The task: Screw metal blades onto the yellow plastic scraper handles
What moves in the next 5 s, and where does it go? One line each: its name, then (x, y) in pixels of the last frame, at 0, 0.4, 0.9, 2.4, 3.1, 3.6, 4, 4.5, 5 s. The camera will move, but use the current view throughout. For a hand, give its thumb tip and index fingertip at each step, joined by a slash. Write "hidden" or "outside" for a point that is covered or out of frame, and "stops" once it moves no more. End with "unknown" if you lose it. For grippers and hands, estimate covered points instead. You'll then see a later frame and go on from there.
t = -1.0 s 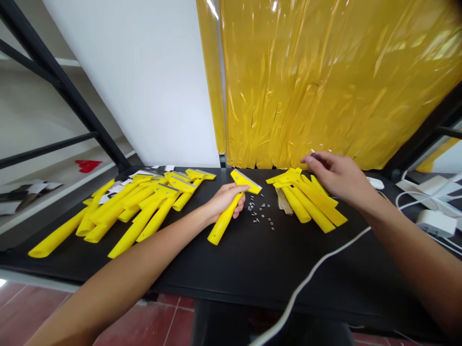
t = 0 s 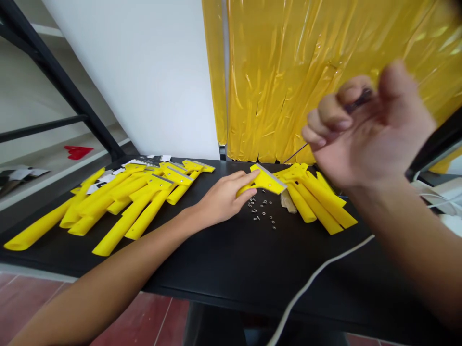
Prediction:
yellow plastic scraper handle: (248, 187) (251, 192) (251, 192) (251, 191) (251, 191) (252, 191) (252, 191) (249, 192) (249, 199)
small dark-handled screwdriver: (332, 120) (275, 176) (271, 180) (268, 170) (269, 170) (270, 170) (268, 176) (268, 170) (277, 162)
metal scraper blade: (271, 176) (265, 185) (265, 185) hidden (268, 189) (268, 190) (269, 191) (271, 191) (272, 195)
left hand: (256, 191)/(262, 178) (253, 199)/(256, 184) (253, 199)/(255, 185) (254, 198)/(256, 185) (252, 198)/(254, 184) (253, 200)/(255, 187) (253, 198)/(254, 184) (252, 199)/(252, 178) (257, 204)/(252, 202)
right hand: (387, 51)/(350, 110) (290, 131)/(283, 166) (285, 134)/(284, 165) (275, 143)/(262, 166) (275, 144)/(263, 165) (275, 148)/(264, 163) (275, 143)/(268, 162) (271, 145)/(264, 163) (291, 130)/(278, 156)

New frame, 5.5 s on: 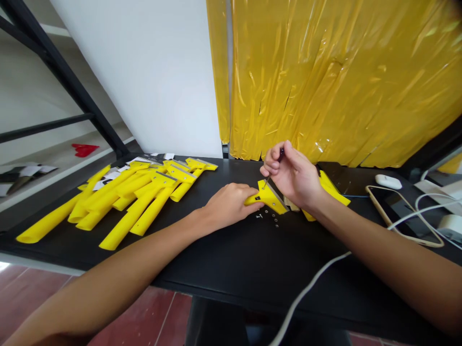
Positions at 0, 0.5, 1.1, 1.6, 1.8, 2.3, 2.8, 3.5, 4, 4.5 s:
small dark-handled screwdriver: (276, 163) (277, 165) (270, 172) (282, 170) (276, 165) (275, 165) (277, 163) (275, 163) (277, 166) (276, 169)
metal scraper blade: (278, 195) (278, 197) (285, 204) (291, 210) (289, 207) (285, 202) (286, 204) (285, 203) (287, 211) (287, 214)
left hand: (262, 205)/(255, 205) (263, 207)/(256, 204) (265, 208)/(258, 205) (271, 215)/(265, 210) (270, 212)/(266, 205) stops
right hand: (284, 137)/(279, 159) (287, 137)/(282, 154) (270, 154)/(268, 172) (283, 138)/(277, 166) (280, 141)/(277, 158) (280, 139)/(272, 157) (282, 135)/(273, 161) (282, 138)/(271, 163) (281, 139)/(276, 167) (284, 140)/(274, 169)

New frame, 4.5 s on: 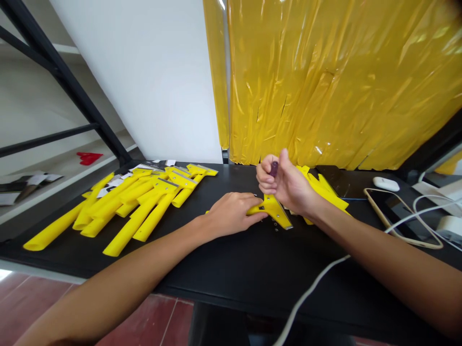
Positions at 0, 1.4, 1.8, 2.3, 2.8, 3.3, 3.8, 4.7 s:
yellow plastic scraper handle: (256, 209) (253, 202) (252, 195) (236, 216) (234, 223) (232, 223) (231, 227) (228, 223)
small dark-handled screwdriver: (273, 174) hidden hidden hidden hidden (293, 204) (306, 192) (336, 181)
metal scraper blade: (287, 217) (280, 195) (288, 199) hidden hidden hidden hidden hidden
yellow plastic clamp plate: hidden hidden hidden (266, 192) (270, 207) (268, 202) (276, 185) hidden
left hand: (267, 217)/(263, 210) (264, 208)/(261, 202) (261, 200)/(257, 196) (260, 193)/(258, 203) (270, 208)/(261, 216) (270, 211)/(261, 220) (273, 211)/(261, 226) (263, 211)/(247, 219)
right hand: (279, 147)/(271, 174) (278, 230)/(266, 179) (282, 222)/(275, 181) (273, 219)/(264, 176) (274, 234)/(259, 188) (271, 228)/(263, 184) (277, 202)/(281, 170) (321, 183)/(316, 177)

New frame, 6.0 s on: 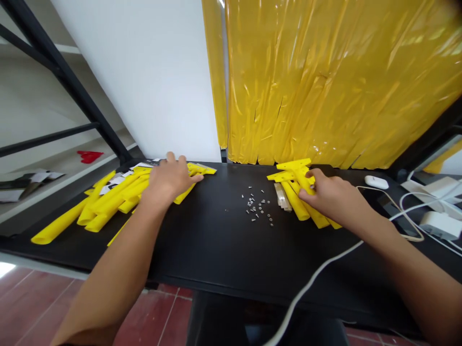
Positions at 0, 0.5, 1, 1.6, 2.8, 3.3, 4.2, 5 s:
small dark-handled screwdriver: hidden hidden hidden (299, 117) (265, 156) (272, 152) (269, 151) (262, 161)
yellow plastic scraper handle: (128, 221) (156, 197) (159, 177) (230, 201) (225, 211) (224, 209) (222, 213) (234, 214)
metal scraper blade: hidden hidden (187, 164) (261, 171) (254, 175) (255, 178) (257, 179) (247, 178)
left hand: (202, 174)/(184, 166) (173, 190)/(155, 194) (177, 176)/(173, 169) (254, 177)/(250, 187) (257, 183)/(258, 195) (256, 184)/(258, 197) (260, 186)/(260, 200) (255, 183)/(256, 194)
right hand: (301, 190)/(309, 179) (303, 189)/(310, 180) (301, 175)/(304, 165) (334, 61)/(302, 101) (268, 131)/(269, 146) (281, 115)/(268, 147) (275, 118)/(261, 141) (265, 130)/(260, 156)

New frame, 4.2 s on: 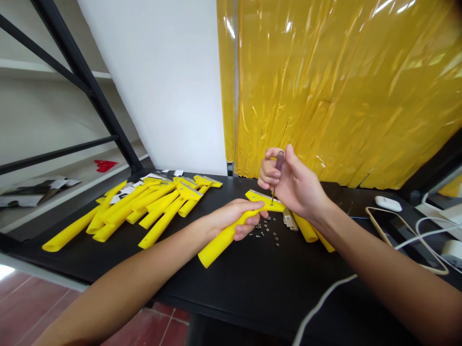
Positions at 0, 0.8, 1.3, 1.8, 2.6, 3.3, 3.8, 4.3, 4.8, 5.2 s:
small dark-handled screwdriver: (277, 171) (270, 180) (267, 182) (270, 178) (270, 182) (268, 186) (265, 190) (262, 185) (267, 190) (267, 186)
yellow plastic scraper handle: (231, 232) (242, 232) (241, 236) (240, 235) (239, 236) (241, 241) (242, 241) (242, 241) stops
metal scraper blade: (264, 196) (254, 193) (257, 197) (258, 197) (260, 198) (269, 203) (268, 203) (275, 211) (283, 220) (284, 220)
left hand: (267, 203)/(267, 217) (261, 199)/(262, 210) (266, 205)/(266, 216) (262, 203)/(266, 215) (264, 204)/(267, 216) (272, 212)/(271, 225) (272, 213)/(271, 225) (273, 214)/(271, 227) (278, 225)/(275, 239) (280, 225)/(276, 240)
right hand: (284, 141)/(270, 161) (274, 151)/(269, 174) (267, 161)/(264, 177) (274, 154)/(270, 170) (273, 157)/(267, 169) (280, 154)/(281, 173) (277, 158)/(278, 178) (264, 165)/(265, 178) (269, 162)/(265, 177) (268, 159)/(265, 176)

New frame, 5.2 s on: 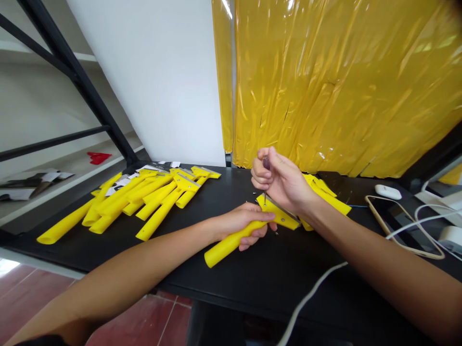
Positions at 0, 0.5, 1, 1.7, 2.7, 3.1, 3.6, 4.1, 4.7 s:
small dark-handled screwdriver: (266, 173) (264, 176) (262, 173) (262, 172) (264, 173) (262, 175) (263, 173) (280, 163) hidden
yellow plastic scraper handle: (242, 234) (242, 233) (241, 233) (241, 233) (241, 233) (241, 233) (240, 231) (240, 231) (244, 203)
metal scraper blade: (283, 209) (282, 207) (268, 194) hidden hidden hidden hidden (276, 200) (279, 202)
left hand: (279, 214)/(275, 229) (278, 212)/(275, 226) (274, 204)/(272, 218) (273, 206)/(273, 219) (274, 206)/(273, 219) (273, 206)/(273, 220) (272, 205)/(272, 218) (276, 207)/(274, 220) (257, 207)/(258, 201)
right hand: (267, 144)/(264, 163) (263, 152)/(261, 170) (263, 149)/(259, 166) (266, 146)/(259, 166) (270, 143)/(263, 166) (264, 149)/(259, 168) (270, 141)/(260, 168) (292, 125)/(274, 155) (270, 221)/(265, 189)

